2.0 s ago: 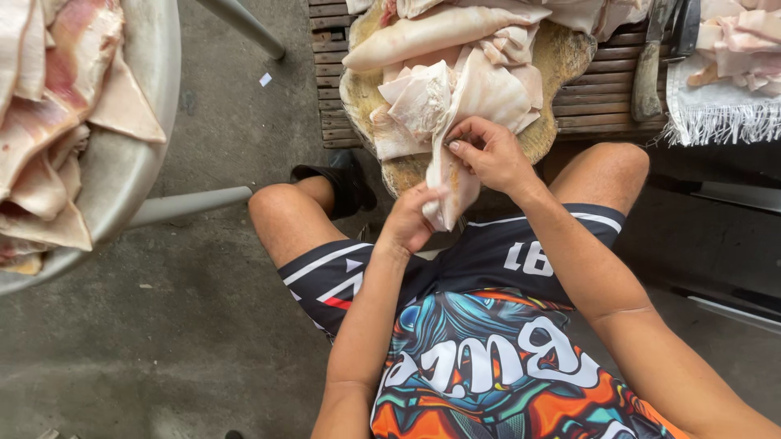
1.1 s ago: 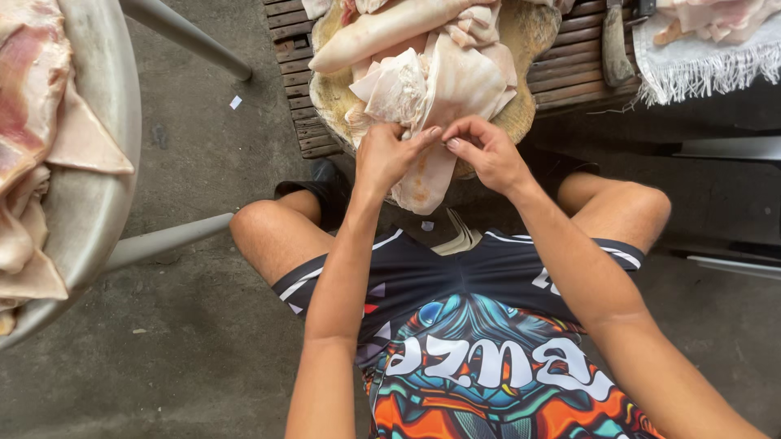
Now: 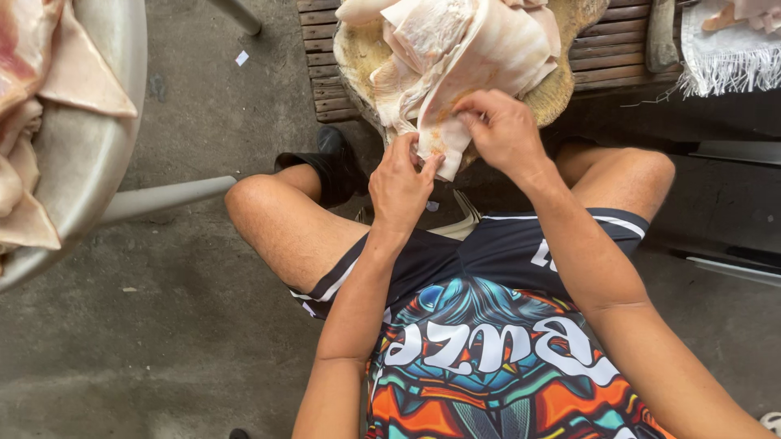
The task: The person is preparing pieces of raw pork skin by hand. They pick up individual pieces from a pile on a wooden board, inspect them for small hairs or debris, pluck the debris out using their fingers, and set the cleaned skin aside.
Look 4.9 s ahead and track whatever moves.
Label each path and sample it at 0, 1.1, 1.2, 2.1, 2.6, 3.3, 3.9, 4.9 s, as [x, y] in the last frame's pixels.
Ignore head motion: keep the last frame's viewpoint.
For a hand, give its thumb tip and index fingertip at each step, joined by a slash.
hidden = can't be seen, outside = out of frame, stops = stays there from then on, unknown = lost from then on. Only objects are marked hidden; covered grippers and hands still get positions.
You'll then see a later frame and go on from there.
left hand: [438, 157]/[417, 140] [383, 134]/[377, 130] [387, 117]/[379, 113] [389, 109]/[386, 105] [403, 108]/[400, 104] [402, 111]/[399, 107] [404, 114]/[400, 108] [398, 114]/[394, 109]
right hand: [459, 119]/[454, 110] [435, 118]/[431, 114] [430, 138]/[425, 133] [444, 158]/[436, 151] [464, 100]/[461, 98] [452, 116]/[450, 111] [439, 168]/[435, 163] [446, 161]/[440, 157]

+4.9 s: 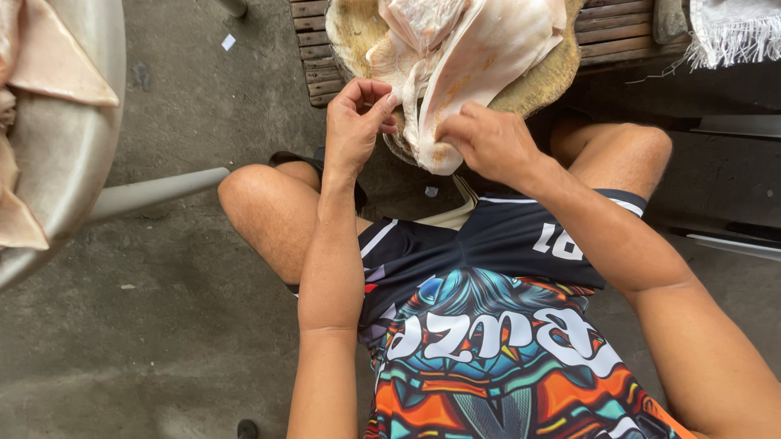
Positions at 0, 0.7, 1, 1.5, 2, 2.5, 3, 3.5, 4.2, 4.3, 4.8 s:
left hand: [395, 96]/[390, 91] [393, 97]/[389, 93] [393, 96]/[388, 91] [395, 97]/[390, 93] [395, 99]/[392, 94] [389, 112]/[395, 118] [430, 178]/[429, 162] [439, 177]/[439, 152] [432, 178]/[431, 150] stops
right hand: [446, 144]/[440, 139] [446, 171]/[438, 167] [438, 118]/[437, 115] [436, 155]/[430, 150] [451, 124]/[446, 118] [445, 144]/[440, 140] [437, 149]/[435, 144] [441, 151]/[435, 143] [450, 160]/[431, 156] [440, 148]/[434, 139] [441, 152]/[434, 145]

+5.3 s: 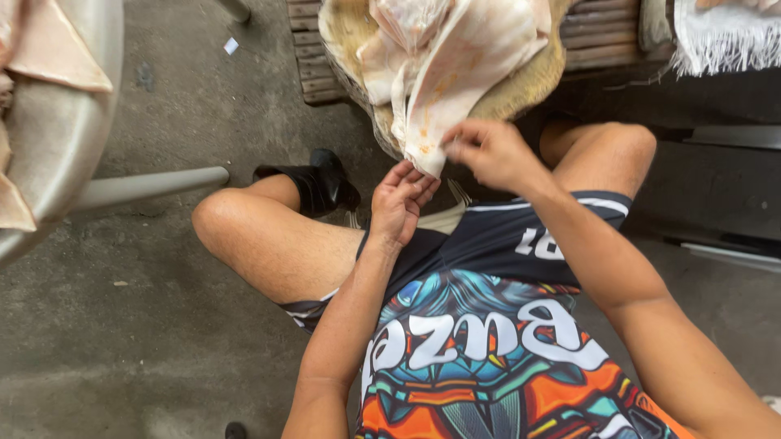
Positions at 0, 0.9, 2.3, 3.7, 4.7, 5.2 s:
left hand: [418, 179]/[417, 155] [415, 177]/[414, 152] [419, 171]/[417, 167] stops
right hand: [448, 152]/[442, 147] [427, 146]/[423, 137] [438, 92]/[436, 86] [476, 63]/[472, 62] [445, 86]/[443, 82] [428, 133]/[424, 129]

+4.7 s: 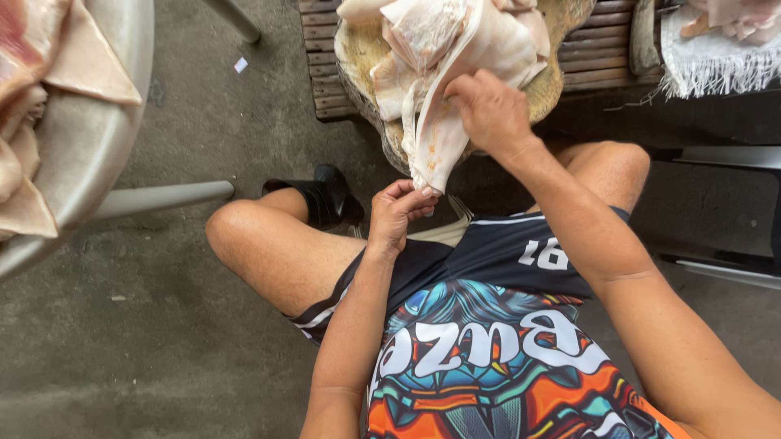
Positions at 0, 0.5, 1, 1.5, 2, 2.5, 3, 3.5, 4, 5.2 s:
large pork skin piece with orange spots: [464, 83] [468, 82] [467, 84] [472, 80] [472, 80] [472, 80] [472, 80] [472, 80] [470, 82] [510, 108]
small metal razor blade: hidden hidden hidden [452, 187] [449, 209] [448, 211] [457, 226] [482, 209] hidden hidden
left hand: [428, 187]/[426, 188] [427, 186]/[425, 185] [414, 189]/[416, 179] [443, 210]/[421, 184] [463, 226]/[447, 191] [460, 234]/[449, 197] [451, 221]/[448, 198] [396, 196]/[393, 186] [403, 172]/[400, 157] [473, 104]/[482, 108]
right hand: [450, 107]/[448, 103] [434, 150]/[431, 146] [440, 179]/[438, 171] [462, 188]/[452, 183] [464, 212]/[452, 207] [457, 209]/[447, 209] [462, 227]/[452, 224] [487, 207]/[476, 207] [449, 111]/[444, 108] [566, 145]/[555, 139]

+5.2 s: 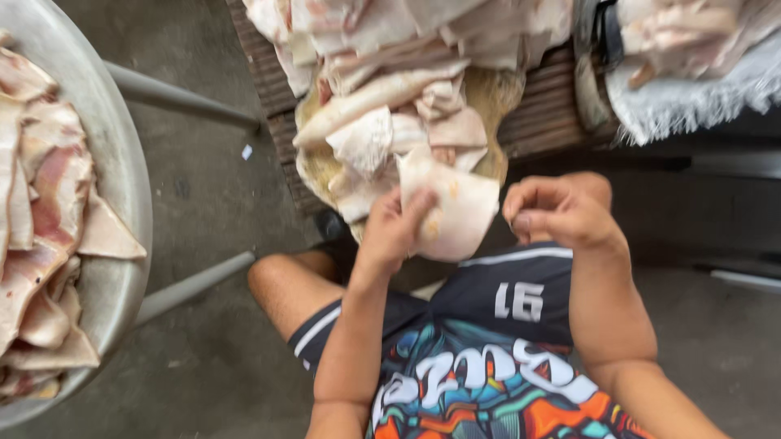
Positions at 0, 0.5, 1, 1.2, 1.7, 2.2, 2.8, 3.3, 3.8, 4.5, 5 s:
large pork skin piece with orange spots: [449, 207] [442, 192] [446, 220] [455, 231] [452, 228] [446, 216] [441, 213] [431, 212] [423, 205] [427, 204] [419, 207]
left hand: [427, 195]/[439, 193] [401, 193]/[426, 197] [416, 209]/[440, 214] [421, 221]/[437, 224] [423, 212]/[450, 208] [416, 221]/[448, 224] [405, 216]/[434, 205] [390, 218]/[419, 201] [392, 225]/[414, 203] [397, 230]/[427, 210] [385, 237]/[410, 208]
right hand: [519, 220]/[508, 214] [476, 210]/[463, 202] [467, 223]/[456, 218] [456, 212]/[448, 205] [463, 281]/[451, 275] [459, 245]/[451, 237] [453, 252]/[444, 246] [455, 280]/[446, 275] [436, 246]/[424, 241] [446, 245]/[428, 237] [436, 265]/[421, 262]

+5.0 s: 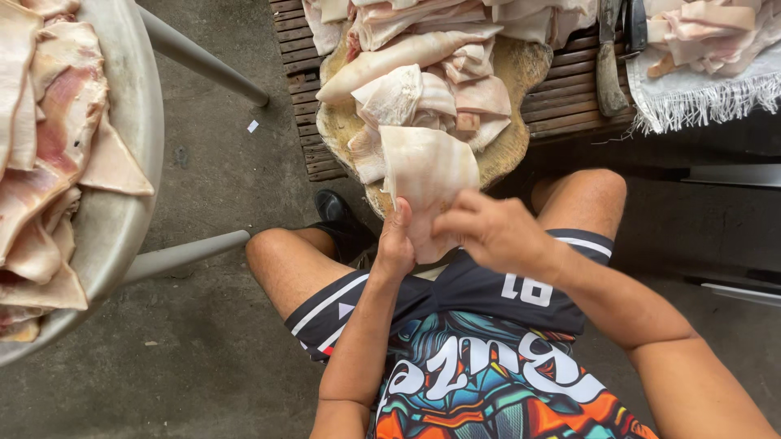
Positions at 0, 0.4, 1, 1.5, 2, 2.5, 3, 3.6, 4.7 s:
large pork skin piece with orange spots: [430, 185] [410, 178] outside outside hidden hidden hidden hidden hidden
small folded pork skin piece: [388, 95] [388, 95] [406, 121] [368, 141] [410, 185] [432, 202] [408, 185] [414, 217] [399, 211]
left hand: [399, 202]/[425, 179] [378, 170]/[408, 151] [435, 112]/[414, 70] [357, 131]/[362, 112] [388, 172]/[408, 154] [400, 180]/[426, 167] [404, 198]/[395, 192] [401, 232]/[405, 227] [399, 192]/[389, 189]
right hand: [452, 232]/[437, 226] [460, 252]/[451, 250] [514, 129]/[501, 120] [485, 186]/[474, 179] [490, 208]/[476, 200] [464, 193]/[455, 184] [469, 194]/[462, 186] [427, 217]/[418, 211] [418, 205]/[407, 202]

